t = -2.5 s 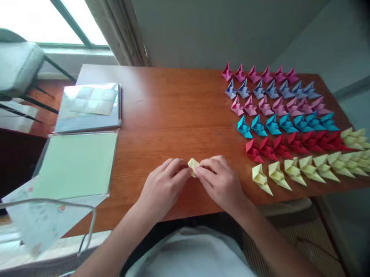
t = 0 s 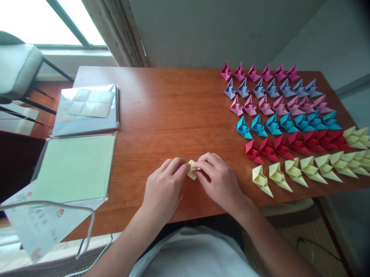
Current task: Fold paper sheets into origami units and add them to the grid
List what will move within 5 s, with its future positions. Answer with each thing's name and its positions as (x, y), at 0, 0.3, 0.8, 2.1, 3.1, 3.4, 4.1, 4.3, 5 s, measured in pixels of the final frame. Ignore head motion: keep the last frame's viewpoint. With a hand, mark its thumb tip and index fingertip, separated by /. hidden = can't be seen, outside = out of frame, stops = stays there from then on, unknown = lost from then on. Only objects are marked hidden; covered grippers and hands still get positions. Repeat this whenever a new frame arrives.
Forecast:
left hand: (185, 171)/(189, 171) (184, 171)/(189, 171) (184, 171)/(188, 172) (183, 169)/(187, 168) (186, 167)/(187, 166) (185, 166)/(187, 165) (185, 165)/(186, 164) (187, 163)/(191, 160) (185, 164)/(188, 165)
right hand: (197, 169)/(193, 172) (196, 168)/(193, 172) (199, 167)/(198, 171) (197, 168)/(197, 170) (195, 164)/(198, 169) (196, 162)/(195, 166) (195, 160)/(196, 167) (196, 161)/(196, 168) (194, 167)/(196, 170)

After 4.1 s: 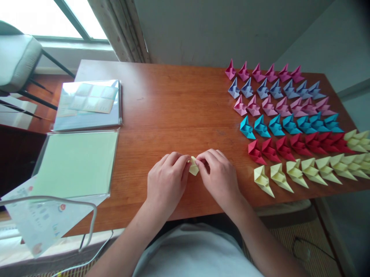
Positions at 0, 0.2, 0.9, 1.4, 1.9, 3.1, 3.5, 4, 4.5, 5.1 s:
yellow origami paper boat: (194, 166) (194, 167) (192, 170) (198, 163) (207, 165) (204, 165) (200, 159) (198, 157) (200, 160) (203, 168)
left hand: (188, 163)/(189, 162) (190, 161)/(194, 158) (188, 162)/(190, 163) (196, 162)/(195, 159) (206, 172)/(202, 178) (202, 169)/(199, 177) (201, 167)/(196, 173) (199, 163)/(194, 170) (202, 166)/(198, 172) (209, 180)/(206, 176)
right hand: (198, 158)/(198, 166) (198, 159)/(199, 166) (197, 165)/(199, 169) (198, 162)/(199, 159) (205, 164)/(204, 170) (202, 162)/(202, 172) (199, 162)/(199, 168) (196, 164)/(195, 160) (205, 159)/(203, 160) (208, 163)/(209, 171)

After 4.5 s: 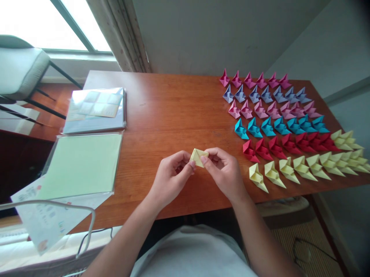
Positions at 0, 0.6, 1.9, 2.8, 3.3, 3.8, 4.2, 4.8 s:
yellow origami paper boat: (198, 158) (201, 165) (199, 160) (195, 160) (193, 157) (192, 159) (191, 158) (196, 157)
left hand: (200, 162)/(196, 169) (206, 174)/(204, 172) (197, 166)/(200, 155) (194, 165)/(193, 173) (193, 161)/(194, 166) (199, 162)/(194, 173) (195, 159)/(195, 170) (200, 161)/(201, 166)
right hand: (202, 157)/(200, 158) (205, 159)/(206, 167) (203, 161)/(202, 151) (202, 160)/(200, 166) (200, 160)/(198, 161) (201, 162)/(197, 162) (198, 167)/(189, 164) (206, 161)/(201, 163)

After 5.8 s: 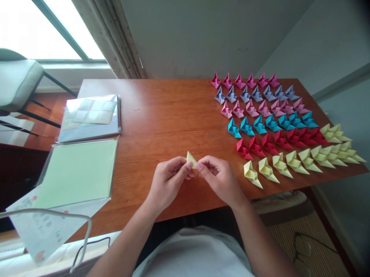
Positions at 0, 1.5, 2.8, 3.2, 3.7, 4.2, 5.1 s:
yellow origami paper boat: (191, 160) (197, 167) (191, 161) (191, 161) (198, 177) (194, 167) (197, 164)
left hand: (194, 164)/(195, 174) (199, 169)/(197, 182) (192, 163)/(191, 175) (193, 162)/(188, 176) (202, 173)/(196, 186) (201, 175)/(195, 178) (195, 167)/(196, 168)
right hand: (196, 166)/(195, 173) (196, 161)/(198, 168) (192, 164)/(196, 176) (192, 165)/(197, 172) (198, 165)/(206, 178) (198, 166)/(199, 175) (203, 167)/(199, 168)

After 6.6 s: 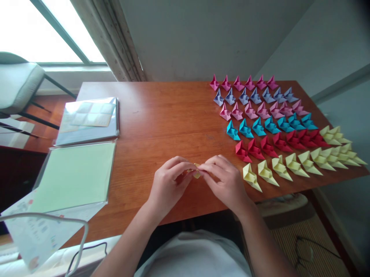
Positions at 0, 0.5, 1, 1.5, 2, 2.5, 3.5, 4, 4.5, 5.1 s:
yellow origami paper boat: (197, 171) (198, 170) (201, 167) (199, 163) (198, 166) (208, 158) (339, 111) (319, 113) (318, 115) (316, 116)
left hand: (192, 171)/(197, 173) (190, 170)/(196, 172) (186, 167)/(186, 169) (180, 163)/(180, 165) (185, 165)/(187, 165) (187, 166)/(189, 167) (194, 168)/(194, 170) stops
right hand: (203, 170)/(196, 171) (205, 171)/(200, 172) (214, 169)/(212, 171) (221, 167)/(219, 170) (215, 169)/(212, 171) (229, 165)/(226, 167) (353, 118)/(354, 121) (335, 115)/(334, 122) (326, 113)/(329, 120) (319, 115)/(324, 114)

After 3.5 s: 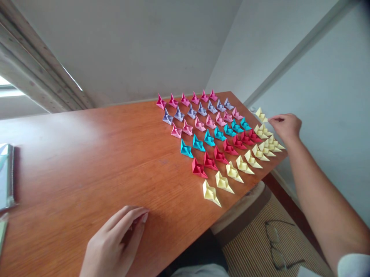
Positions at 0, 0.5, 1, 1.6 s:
yellow origami paper boat: (261, 115) (251, 118) stops
right hand: (270, 120)/(271, 121) (260, 118)/(261, 123) (255, 117)/(259, 122) (252, 119)/(255, 117)

